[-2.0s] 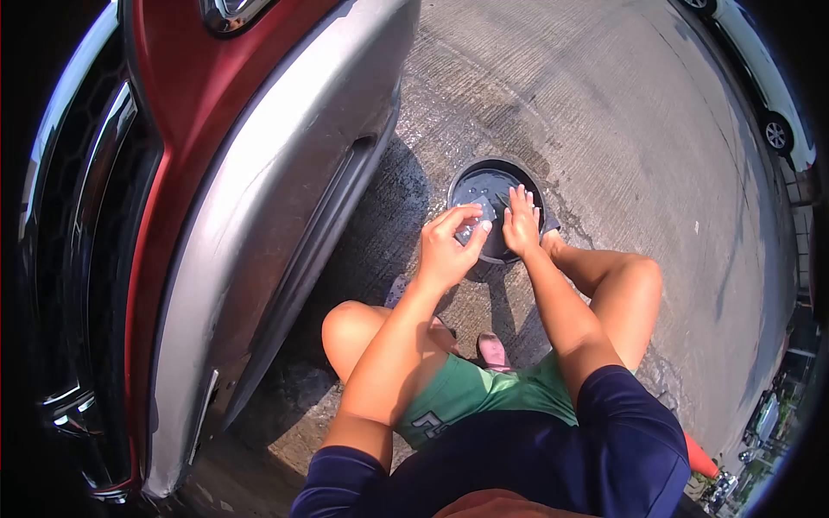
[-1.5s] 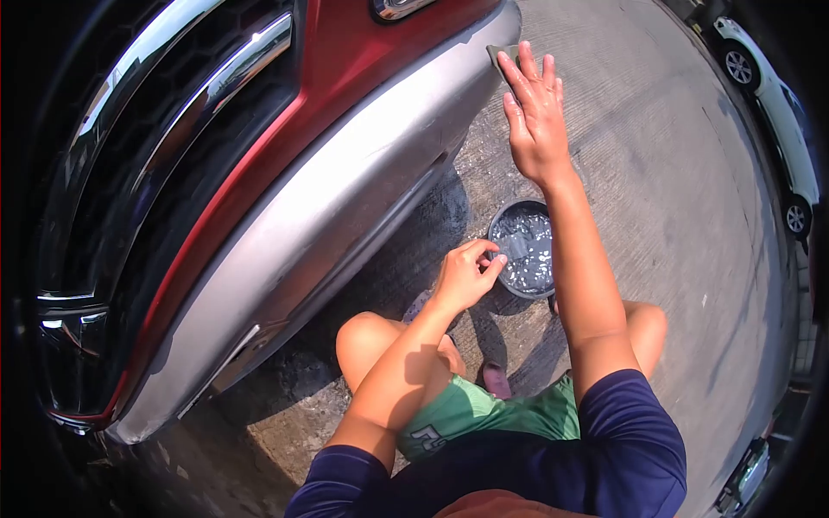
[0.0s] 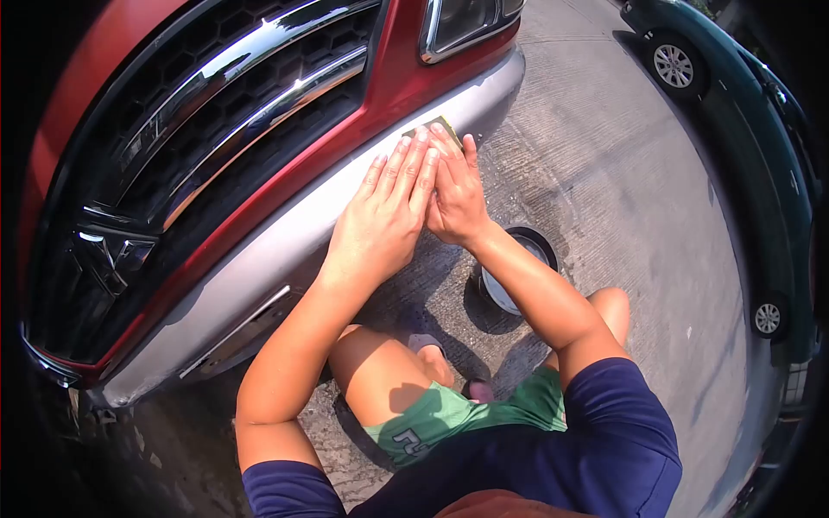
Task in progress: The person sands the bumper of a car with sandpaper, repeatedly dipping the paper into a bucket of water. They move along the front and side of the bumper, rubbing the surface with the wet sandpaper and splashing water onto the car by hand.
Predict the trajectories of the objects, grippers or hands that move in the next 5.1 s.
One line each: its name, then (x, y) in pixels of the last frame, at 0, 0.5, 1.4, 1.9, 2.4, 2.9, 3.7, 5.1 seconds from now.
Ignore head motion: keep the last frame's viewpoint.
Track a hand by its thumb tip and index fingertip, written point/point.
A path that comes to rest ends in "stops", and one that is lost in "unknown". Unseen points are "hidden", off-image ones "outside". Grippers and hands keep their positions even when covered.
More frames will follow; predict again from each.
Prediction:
olive-gray sandpaper sheet: (438, 132) (506, 94) (268, 251) (277, 244) (283, 236) (309, 215) (234, 277) hidden
left hand: (422, 213)/(433, 155) (338, 251)/(345, 192) (174, 302)/(156, 286) (151, 334)/(139, 297) (162, 319)/(145, 293) (165, 338)/(147, 292) (188, 341)/(158, 305) (409, 215)/(432, 139)
right hand: (416, 187)/(425, 136) (484, 117)/(501, 85) (321, 277)/(258, 252) (323, 267)/(270, 255) (341, 270)/(278, 238) (373, 258)/(300, 234) (285, 294)/(229, 281) (505, 73)/(514, 49)

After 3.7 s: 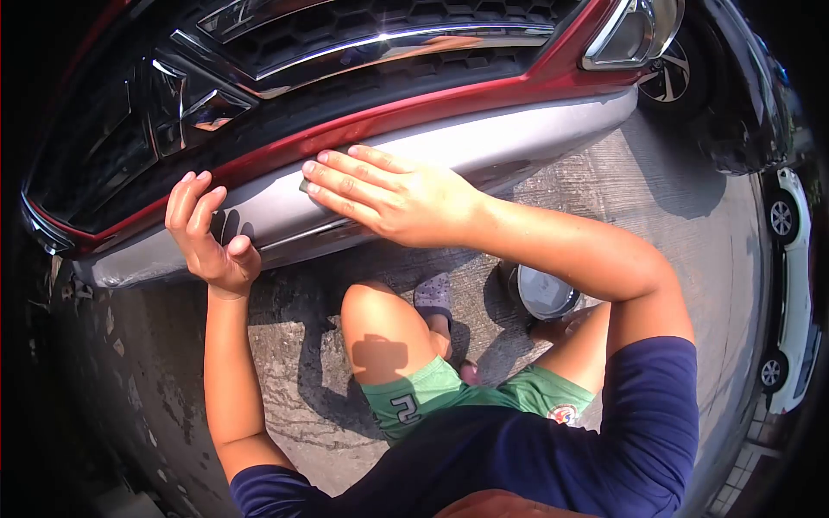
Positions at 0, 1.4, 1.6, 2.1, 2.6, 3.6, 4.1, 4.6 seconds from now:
olive-gray sandpaper sheet: (319, 181) hidden (607, 125) (623, 138) (603, 152) hidden hidden hidden
left hand: (248, 237)/(216, 184) (515, 192)/(562, 134) (532, 204)/(560, 133) (552, 220)/(559, 122) (560, 222)/(561, 119) (551, 224)/(551, 134) (554, 224)/(549, 135) (546, 227)/(546, 135)
right hand: (367, 220)/(316, 184) (626, 105)/(639, 87) (578, 161)/(587, 121) (588, 148)/(611, 135) (602, 147)/(603, 149) (597, 161)/(592, 148) (571, 167)/(563, 165) (564, 167)/(560, 161)

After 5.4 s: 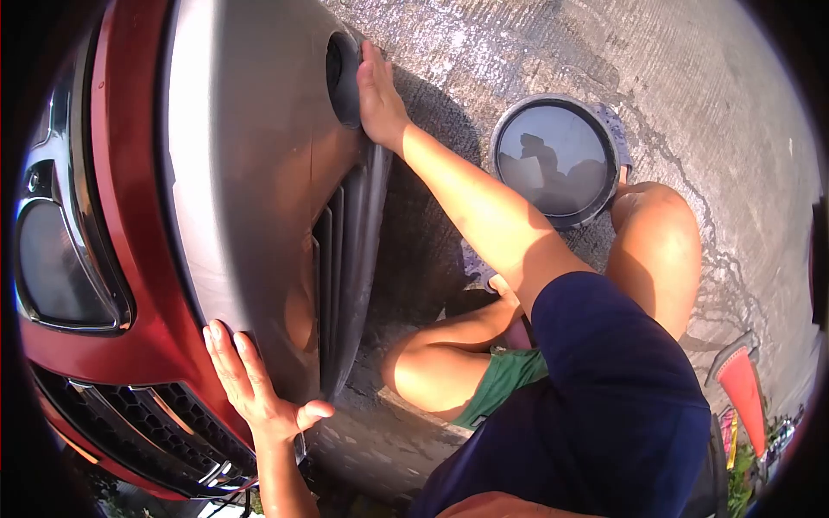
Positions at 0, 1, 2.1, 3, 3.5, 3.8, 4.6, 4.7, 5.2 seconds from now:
olive-gray sandpaper sheet: hidden (319, 27) hidden (169, 108) (169, 287) (273, 433) (260, 419) (271, 434) (251, 397)
left hand: (338, 408)/(235, 330) (337, 401)/(236, 331) (338, 395)/(241, 328) (332, 416)/(225, 342) (299, 393)/(249, 391) (290, 449)/(271, 453) (287, 458)/(273, 452) (290, 458)/(274, 452) (298, 420)/(261, 421)
right hand: (361, 62)/(373, 43) (332, 68)/(319, 11) outside (215, 190)/(179, 148) (230, 328)/(174, 278) (308, 437)/(267, 438) (316, 424)/(258, 422) (321, 452)/(274, 446) (291, 412)/(252, 416)

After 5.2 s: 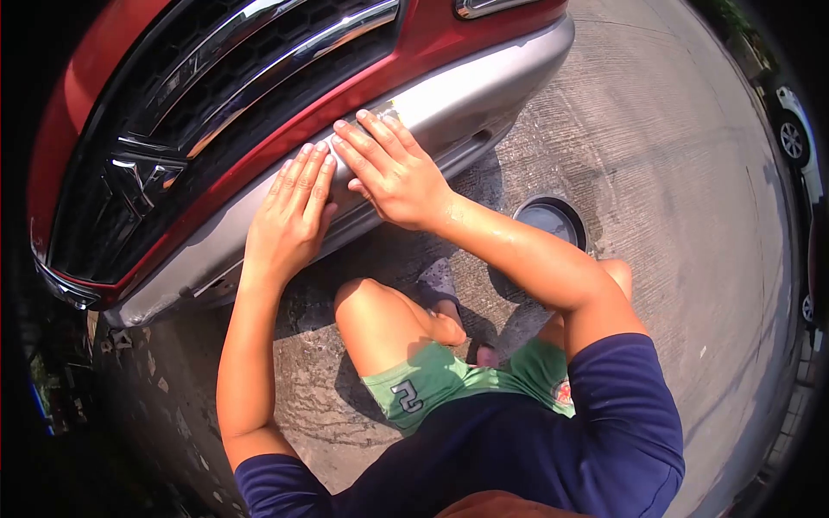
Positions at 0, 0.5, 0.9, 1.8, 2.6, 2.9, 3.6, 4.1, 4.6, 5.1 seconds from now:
olive-gray sandpaper sheet: (378, 129) (554, 197) (543, 208) (449, 166) (529, 126) (538, 227) (550, 53) (352, 157) (371, 154) (348, 220)
left hand: (328, 205)/(330, 157) (500, 117)/(538, 73) (507, 111)/(549, 73) (326, 228)/(315, 174) (484, 123)/(524, 71) (400, 168)/(421, 110) (428, 151)/(451, 101) (243, 239)/(220, 221) (250, 239)/(221, 219) (253, 233)/(219, 217)
right hand: (353, 184)/(337, 142) (567, 192)/(566, 185) (546, 212)/(549, 201) (456, 192)/(456, 166) (540, 125)/(530, 101) (550, 223)/(547, 214) (553, 71)/(553, 43) (345, 180)/(319, 150) (371, 186)/(349, 147) (346, 229)/(324, 209)

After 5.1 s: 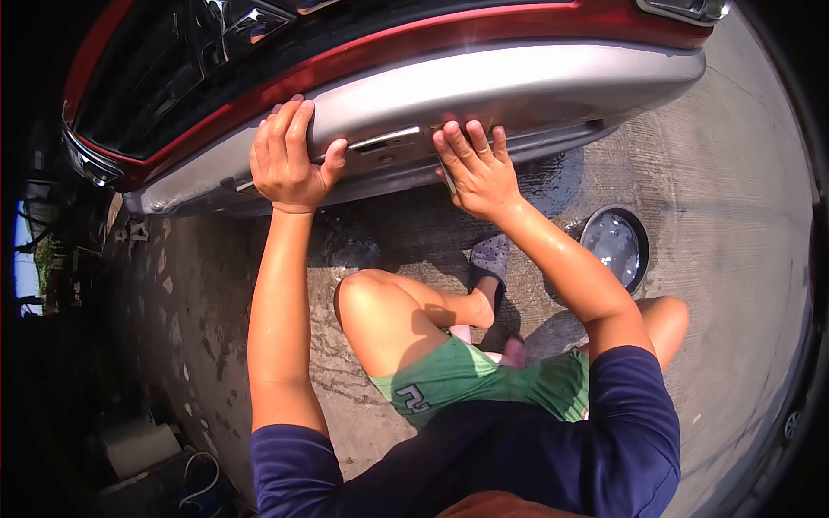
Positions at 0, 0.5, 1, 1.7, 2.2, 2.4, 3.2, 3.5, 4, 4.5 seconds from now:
olive-gray sandpaper sheet: (451, 155) (458, 169) (440, 147) (460, 148) (425, 154) (436, 150) (481, 133) (630, 109) (526, 101) (461, 110)
left hand: (343, 128)/(306, 98) (344, 130)/(305, 99) (349, 134)/(313, 102) (348, 134)/(313, 104) (343, 136)/(311, 104) (346, 138)/(314, 102) (349, 139)/(316, 102) (347, 140)/(315, 101) (346, 139)/(310, 102) (357, 140)/(318, 99)
right hand: (441, 165)/(429, 133) (451, 163)/(425, 140) (427, 162)/(424, 124) (456, 124)/(515, 129) (396, 155)/(463, 136) (607, 103)/(625, 111) (445, 134)/(514, 132) (629, 95)/(652, 108) (463, 117)/(537, 89) (453, 123)/(495, 81)

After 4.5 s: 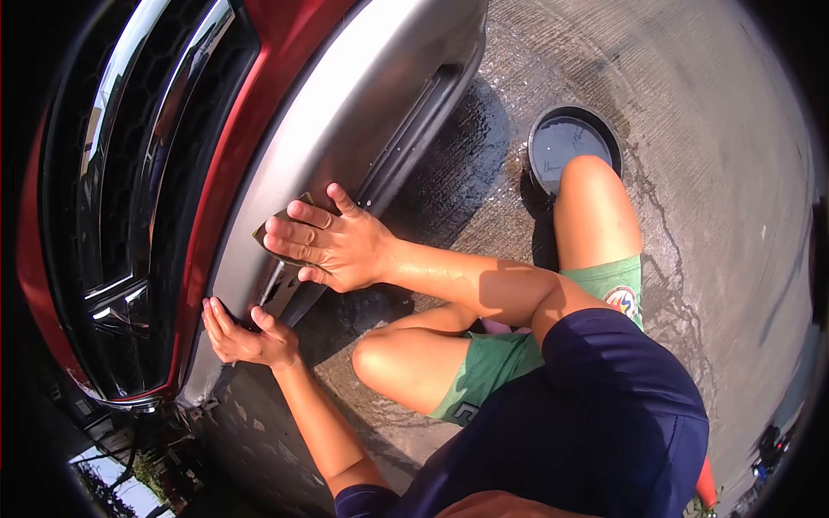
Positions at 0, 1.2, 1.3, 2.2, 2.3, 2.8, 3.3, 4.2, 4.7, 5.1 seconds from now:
olive-gray sandpaper sheet: (285, 231) (377, 90) (437, 11) (578, 154) (573, 162) (515, 33) (302, 186) (331, 236) (401, 199) (356, 242)
left hand: (254, 305)/(212, 299) (336, 201)/(312, 113) (336, 196)/(310, 108) (449, 66)/(481, 21) (398, 130)/(433, 85) (451, 44)/outside (285, 284)/(242, 253) (251, 274)/(221, 278) (252, 278)/(223, 277) (253, 284)/(220, 279)
right hand: (297, 235)/(279, 191) (392, 61)/outside (406, 39)/outside (579, 154)/(581, 144) (578, 164)/(582, 156) (528, 29)/(506, 3) (323, 227)/(281, 196) (334, 250)/(298, 242) (396, 199)/(406, 155) (372, 224)/(374, 192)

